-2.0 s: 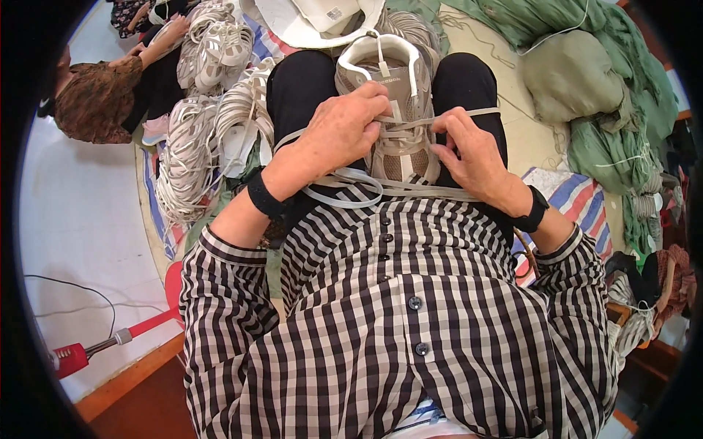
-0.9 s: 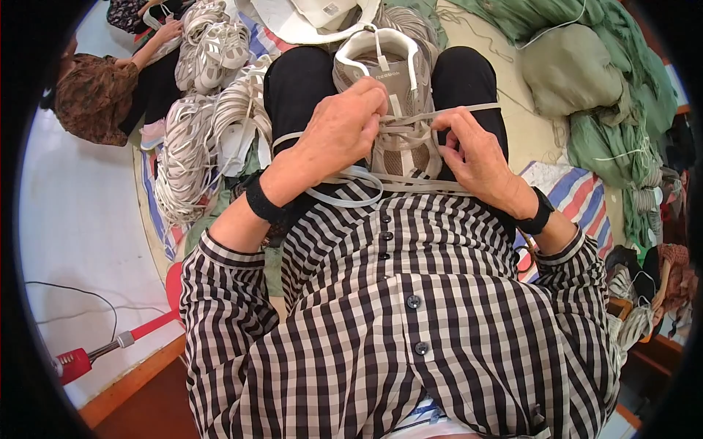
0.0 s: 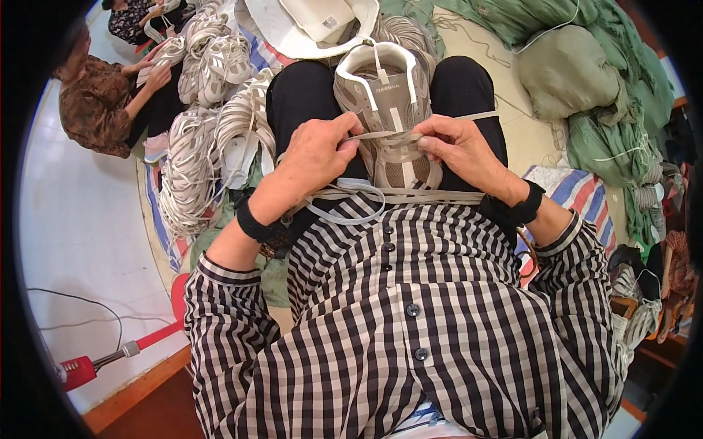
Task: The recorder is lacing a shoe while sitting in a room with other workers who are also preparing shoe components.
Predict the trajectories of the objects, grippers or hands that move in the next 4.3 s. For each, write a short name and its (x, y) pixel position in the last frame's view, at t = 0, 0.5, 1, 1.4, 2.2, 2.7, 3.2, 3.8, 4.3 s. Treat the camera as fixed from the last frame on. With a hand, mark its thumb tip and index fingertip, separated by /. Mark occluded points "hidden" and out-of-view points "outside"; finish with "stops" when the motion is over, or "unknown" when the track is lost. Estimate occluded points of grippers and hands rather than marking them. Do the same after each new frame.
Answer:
left hand: (353, 139)/(352, 133) (348, 158)/(351, 140) (334, 160)/(330, 167) (269, 161)/(267, 175) (375, 126)/(386, 112) (366, 141)/(377, 131) (340, 148)/(344, 138) (290, 153)/(298, 138) (274, 152)/(276, 141)
right hand: (420, 140)/(411, 138) (418, 151)/(427, 153) (420, 143)/(417, 141) (417, 144)/(411, 134) (418, 145)/(416, 137) (438, 129)/(437, 116) (434, 133)/(433, 120) (428, 121)/(430, 118) (447, 121)/(447, 115)

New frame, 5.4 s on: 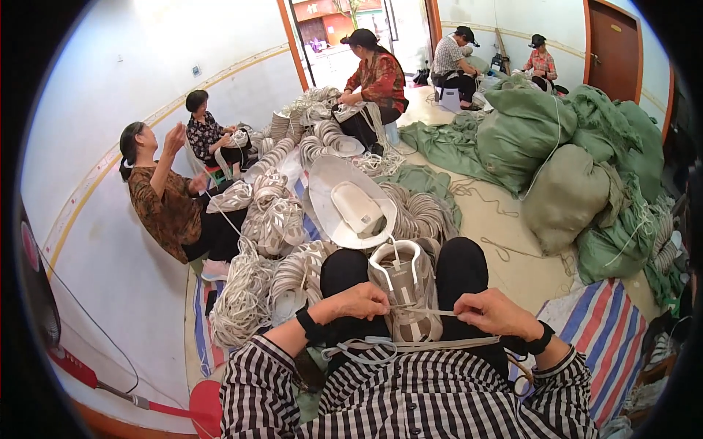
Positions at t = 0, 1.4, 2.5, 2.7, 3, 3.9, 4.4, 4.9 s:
left hand: (389, 310)/(386, 314) (265, 313)/(263, 313) (230, 328)/(231, 330) (221, 329)/(222, 331) (215, 338)/(216, 340) (201, 368)/(201, 368) (286, 311)/(288, 307) (382, 304)/(385, 301)
right hand: (462, 317)/(459, 311) (469, 284)/(467, 273) (570, 247)/(568, 243) (593, 246)/(594, 244) (613, 258)/(612, 255) (619, 269)/(617, 270) (508, 270)/(503, 266) (433, 291)/(426, 286)

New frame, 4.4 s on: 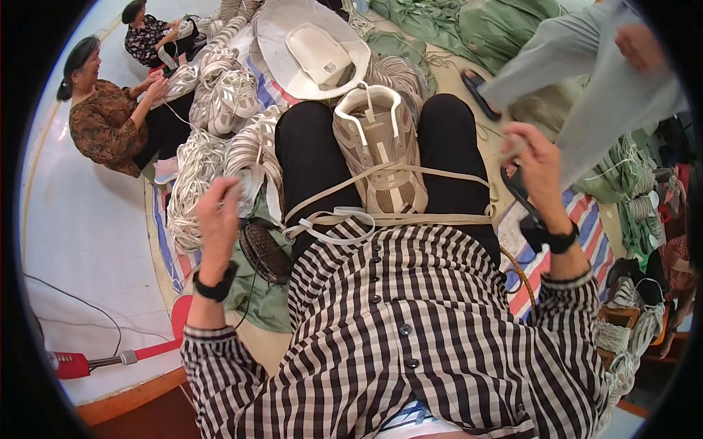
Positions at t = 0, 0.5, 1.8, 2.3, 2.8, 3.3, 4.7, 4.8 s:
beige flat shoelace: (389, 168) (385, 168) (388, 171) (389, 167) (388, 164) (392, 172) (391, 216) (372, 169)
left hand: (234, 190)/(235, 185) (353, 167)/(355, 164) (343, 161)/(350, 146) (365, 170)/(368, 162) (368, 168)/(366, 161) (376, 170)/(371, 162) (432, 269)/(440, 259) (456, 304)/(459, 294)
right hand: (513, 140)/(506, 133) (418, 152)/(409, 144) (428, 139)/(419, 127) (413, 159)/(406, 151) (411, 153)/(410, 152) (410, 155)/(413, 150) (190, 223)/(208, 213) (262, 137)/(271, 139)

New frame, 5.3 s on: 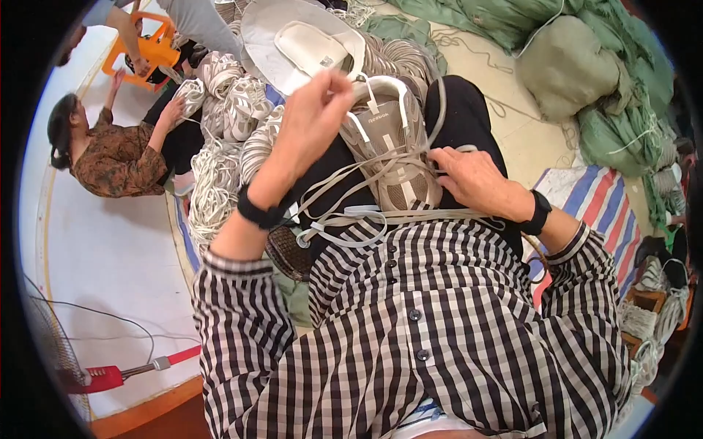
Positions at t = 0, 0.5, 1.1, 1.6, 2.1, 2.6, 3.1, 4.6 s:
left hand: (352, 99)/(350, 96) (362, 166)/(361, 160) (370, 162)/(368, 157) (329, 158)/(328, 156) (277, 185)/(274, 184) (264, 178)/(261, 178) (240, 184)/(238, 183) (329, 166)/(331, 160)
right hand: (446, 179)/(437, 160) (458, 111)/(454, 111) (495, 95)/(476, 100) (474, 134)/(472, 142) (432, 125)/(437, 137) (445, 134)/(466, 160) (422, 152)/(425, 158) (428, 148)/(421, 144)

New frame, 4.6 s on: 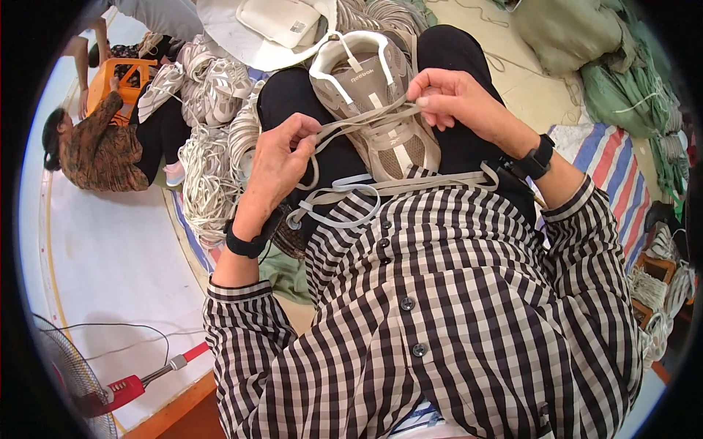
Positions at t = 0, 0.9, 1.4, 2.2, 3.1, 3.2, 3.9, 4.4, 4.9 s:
left hand: (310, 137)/(312, 130) (354, 130)/(367, 112) (351, 131)/(360, 117) (356, 130)/(371, 130) (355, 136)/(365, 132) (357, 137)/(365, 134) (371, 139)/(377, 141) (381, 128)/(376, 140) (350, 128)/(352, 131)
right hand: (421, 105)/(413, 102) (397, 112)/(404, 122) (417, 149)/(417, 146) (405, 92)/(402, 84) (416, 124)/(400, 109) (415, 121)/(398, 105) (405, 109)/(406, 103) (411, 100)/(412, 112) (412, 126)/(435, 125)

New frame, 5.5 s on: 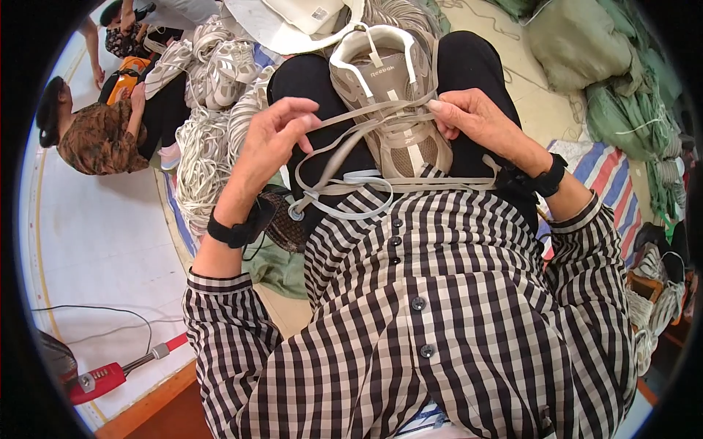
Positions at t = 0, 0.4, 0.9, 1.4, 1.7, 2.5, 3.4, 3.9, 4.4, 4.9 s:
beige flat shoelace: (393, 111) (395, 112) (391, 117) (395, 113) (393, 113) (404, 106) (405, 101) (406, 103) (402, 103) (397, 104)
left hand: (314, 124)/(321, 110) (327, 122)/(330, 127) (268, 145)/(268, 149) (268, 127)/(270, 121) (374, 143)/(368, 133) (345, 125)/(355, 119) (373, 128)/(379, 114) (382, 113)/(379, 107) (355, 117)/(361, 100) (329, 116)/(335, 104)
right hand: (431, 103)/(446, 130) (435, 99)/(447, 129) (419, 115)/(412, 119) (427, 102)/(416, 93) (419, 106)/(413, 99) (552, 69)/(555, 68) (625, 40)/(625, 34) (572, 56)/(574, 55) (562, 66)/(562, 55) (470, 96)/(467, 91)

